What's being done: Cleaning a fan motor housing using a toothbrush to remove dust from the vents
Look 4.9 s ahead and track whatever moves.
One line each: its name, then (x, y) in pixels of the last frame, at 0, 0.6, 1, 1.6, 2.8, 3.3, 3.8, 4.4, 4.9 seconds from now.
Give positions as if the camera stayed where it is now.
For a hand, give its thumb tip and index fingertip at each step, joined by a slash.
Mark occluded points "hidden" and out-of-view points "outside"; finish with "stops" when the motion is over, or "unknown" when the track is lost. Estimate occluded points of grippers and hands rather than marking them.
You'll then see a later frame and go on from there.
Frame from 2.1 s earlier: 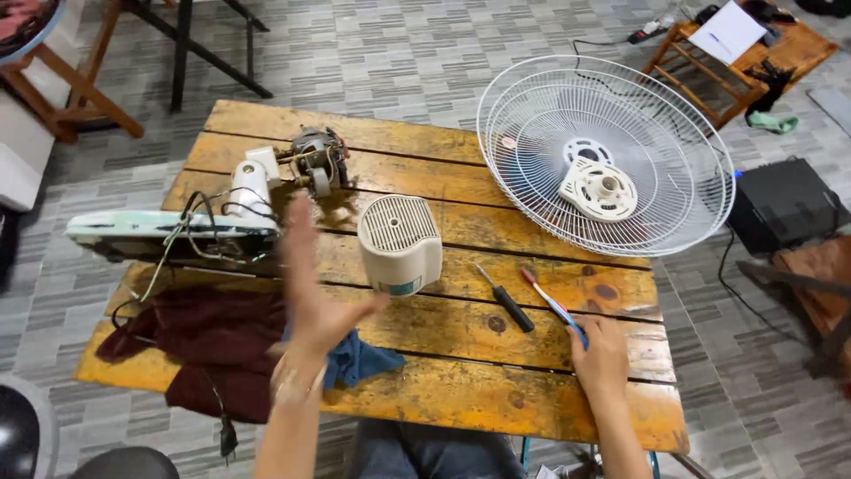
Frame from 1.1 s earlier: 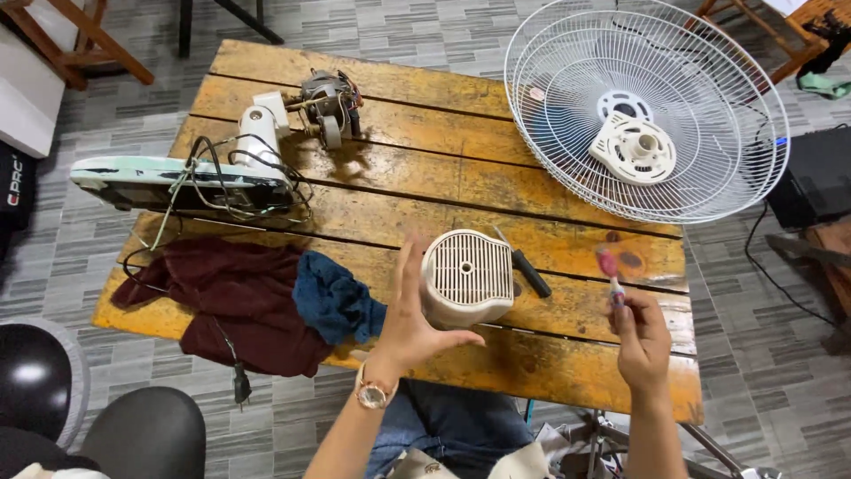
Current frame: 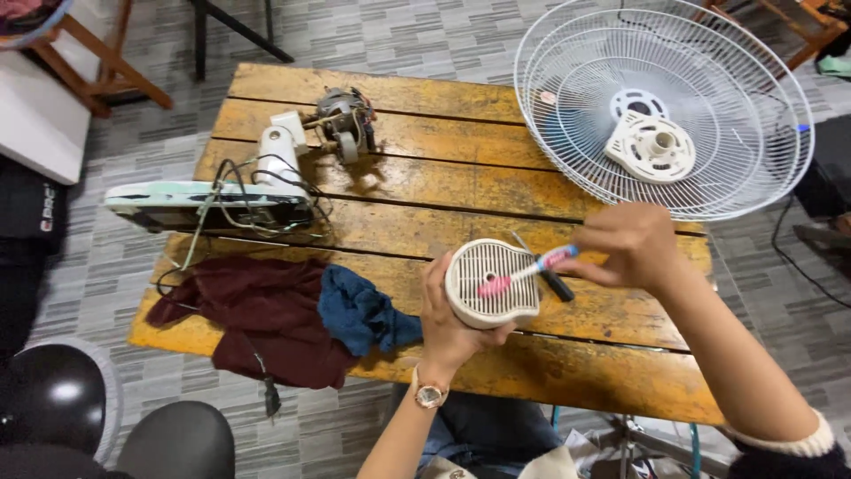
cream plastic fan motor housing: (492, 283) (490, 282) (489, 281) (488, 282) (488, 286) (482, 304) stops
blue and pink toothbrush: (532, 269) (521, 238) (509, 289) (504, 294) (510, 255) (557, 254) (530, 281) (531, 273) (593, 227)
left hand: (524, 332)/(452, 255) (519, 327)/(451, 253) (518, 322)/(451, 250) (517, 327)/(452, 253) (517, 330)/(451, 255) (498, 371)/(444, 249) (514, 325)/(464, 257) (520, 328)/(466, 256) (521, 352)/(453, 257)
right hand: (552, 267)/(584, 255) (548, 196)/(582, 221) (532, 214)/(563, 231) (516, 219)/(550, 229) (543, 197)/(574, 219) (591, 200)/(602, 229) (564, 218)/(586, 253) (570, 218)/(593, 242) (621, 193)/(626, 224)

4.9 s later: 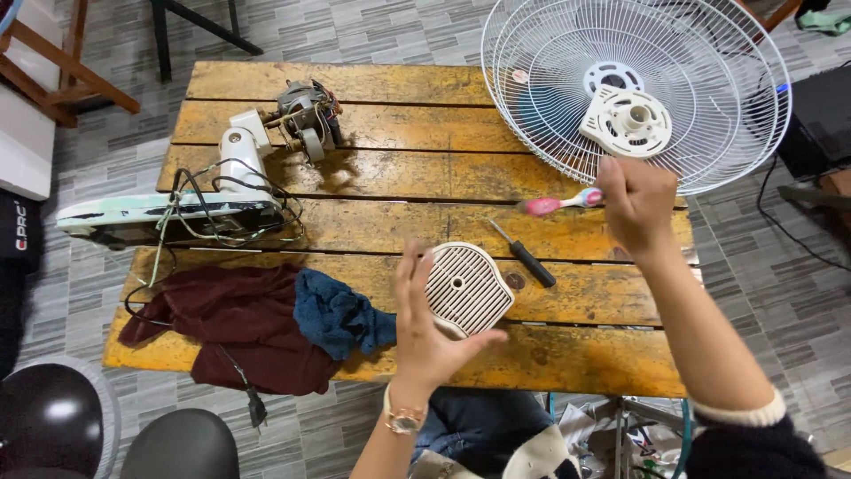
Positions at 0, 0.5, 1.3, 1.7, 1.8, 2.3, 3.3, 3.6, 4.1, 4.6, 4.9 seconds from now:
cream plastic fan motor housing: (467, 290) (443, 305) (455, 320) (451, 317) (458, 319) (450, 319) (476, 335) (479, 335) (482, 335) (492, 344) (493, 349)
blue and pink toothbrush: (574, 202) (570, 336) (588, 279) (657, 326) (659, 387) (574, 431) (659, 396) (612, 406) (595, 422) (607, 415) (621, 409)
left hand: (505, 338)/(427, 248) (498, 353)/(413, 322) (500, 376)/(423, 344) (511, 376)/(416, 343) (520, 378)/(410, 341) (492, 378)/(409, 366) (514, 387)/(446, 378) (501, 378)/(465, 377) (489, 388)/(467, 372) (514, 398)/(483, 372) (522, 409)/(480, 370)
right hand: (600, 164)/(607, 196) (549, 345)/(544, 323) (592, 333)/(607, 296) (687, 417)/(681, 373) (680, 437)/(687, 420) (595, 439)/(610, 438) (702, 385)/(684, 389) (656, 388)/(653, 394) (641, 411)/(642, 421) (642, 395)/(630, 408) (658, 393)/(652, 409)

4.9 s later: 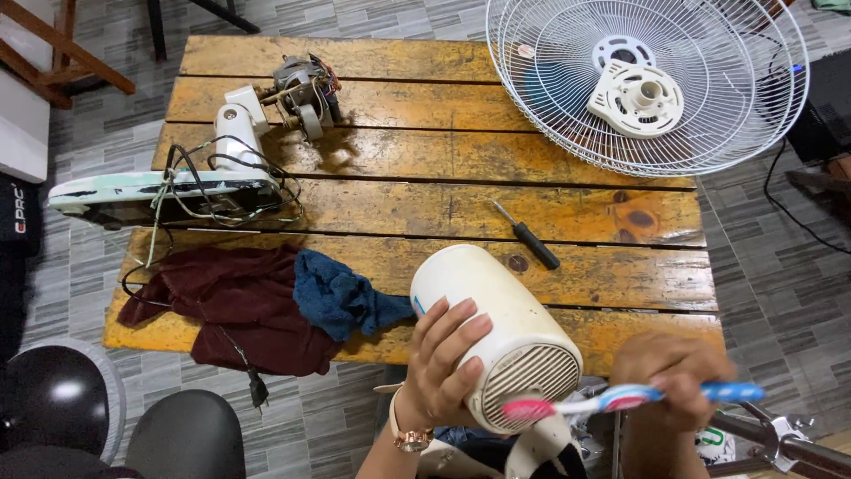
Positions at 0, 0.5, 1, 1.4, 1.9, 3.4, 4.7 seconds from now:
cream plastic fan motor housing: (497, 337) (470, 321) (461, 325) (478, 337) (440, 329) (407, 300) (486, 302)
blue and pink toothbrush: (628, 398) (648, 382) (656, 284) (713, 277) (677, 291) (525, 361) (585, 314)
left hand: (526, 398)/(484, 358) (511, 353)/(473, 381) (498, 355)/(473, 375) (516, 407)/(429, 349) (474, 386)/(377, 307) (318, 284)/(334, 233) (523, 354)/(453, 277)
right hand: (666, 382)/(659, 399) (703, 376)/(664, 368) (682, 272)/(645, 283) (764, 266)/(729, 271) (715, 311)/(699, 284) (527, 376)/(521, 361) (621, 303)/(622, 311)

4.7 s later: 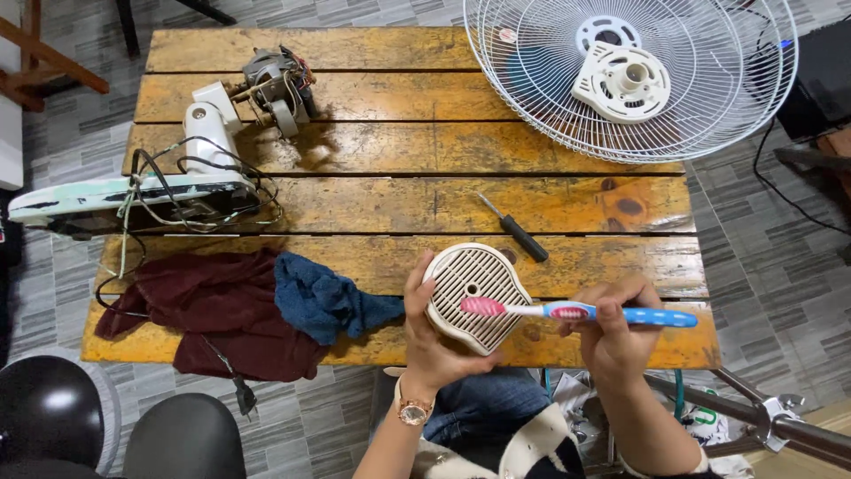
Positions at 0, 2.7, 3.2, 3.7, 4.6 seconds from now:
blue and pink toothbrush: (574, 311) (666, 296) (607, 263) (578, 257) (560, 276)
right hand: (610, 300)/(612, 307) (691, 275)/(703, 289) (646, 259)/(629, 255) (607, 231)/(585, 244) (591, 239)/(575, 255)

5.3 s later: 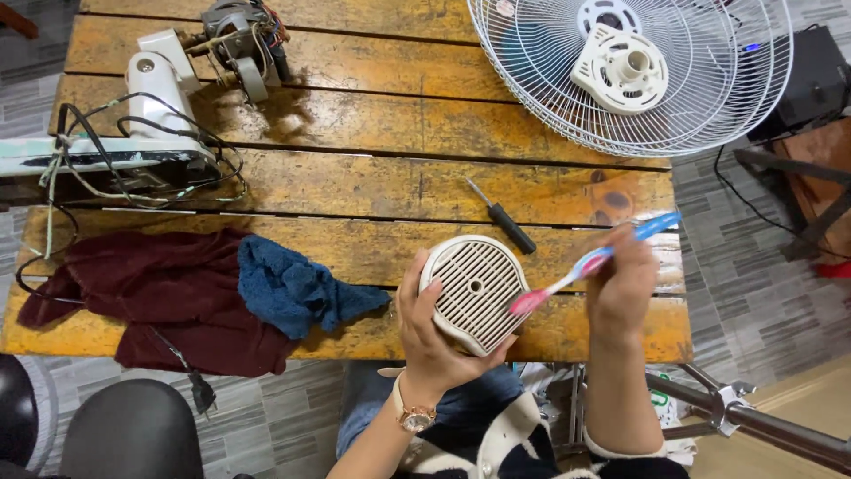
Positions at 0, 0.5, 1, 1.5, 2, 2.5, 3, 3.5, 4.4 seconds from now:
cream plastic fan motor housing: (475, 294) (479, 294) (478, 286) (480, 289) (484, 289) (491, 286) stops
blue and pink toothbrush: (593, 263) (596, 285) (641, 291) (584, 357) (564, 361) (507, 363) (505, 365) (544, 397) (504, 355)
left hand: (513, 329)/(442, 281) (518, 330)/(444, 280) (531, 335)/(440, 283) (528, 336)/(430, 278) (526, 338)/(429, 273) (530, 330)/(433, 273) (530, 325)/(435, 272) (532, 319)/(436, 273) (530, 327)/(437, 273)
right hand: (613, 245)/(595, 257) (615, 268)/(598, 279) (672, 298)/(667, 296) (596, 363)/(607, 363) (578, 367)/(590, 374) (523, 369)/(537, 390) (517, 375)/(529, 397) (563, 409)/(581, 438) (520, 361)/(531, 392)

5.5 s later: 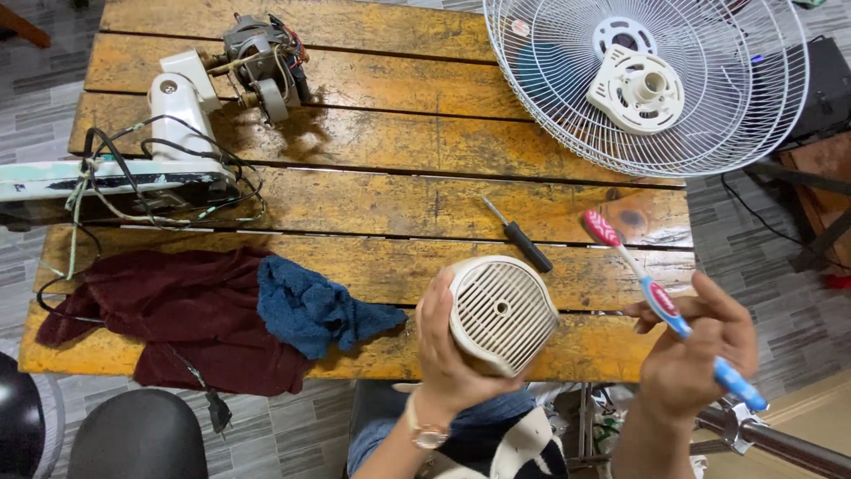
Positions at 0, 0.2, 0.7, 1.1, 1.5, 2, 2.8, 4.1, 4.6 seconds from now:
cream plastic fan motor housing: (501, 315) (499, 333) (502, 325) (500, 324) (500, 327) (500, 333) (489, 335) (470, 362) (474, 364)
blue and pink toothbrush: (668, 309) (680, 317) (587, 265) (594, 237) (612, 247) (590, 272) (667, 318) (708, 366) (679, 355)
left hand: (534, 367)/(456, 294) (510, 412)/(451, 294) (522, 345)/(476, 278) (520, 348)/(474, 279) (520, 354)/(477, 283) (520, 355)/(476, 286) (515, 390)/(450, 304) (498, 402)/(466, 433) (510, 395)/(478, 447)
right hand: (709, 319)/(693, 287) (739, 348)/(679, 305) (556, 256)/(579, 260) (562, 240)/(586, 240) (569, 259)/(591, 263) (568, 264)/(589, 267) (669, 291)/(663, 302) (666, 369)/(659, 377) (636, 359)/(640, 372)

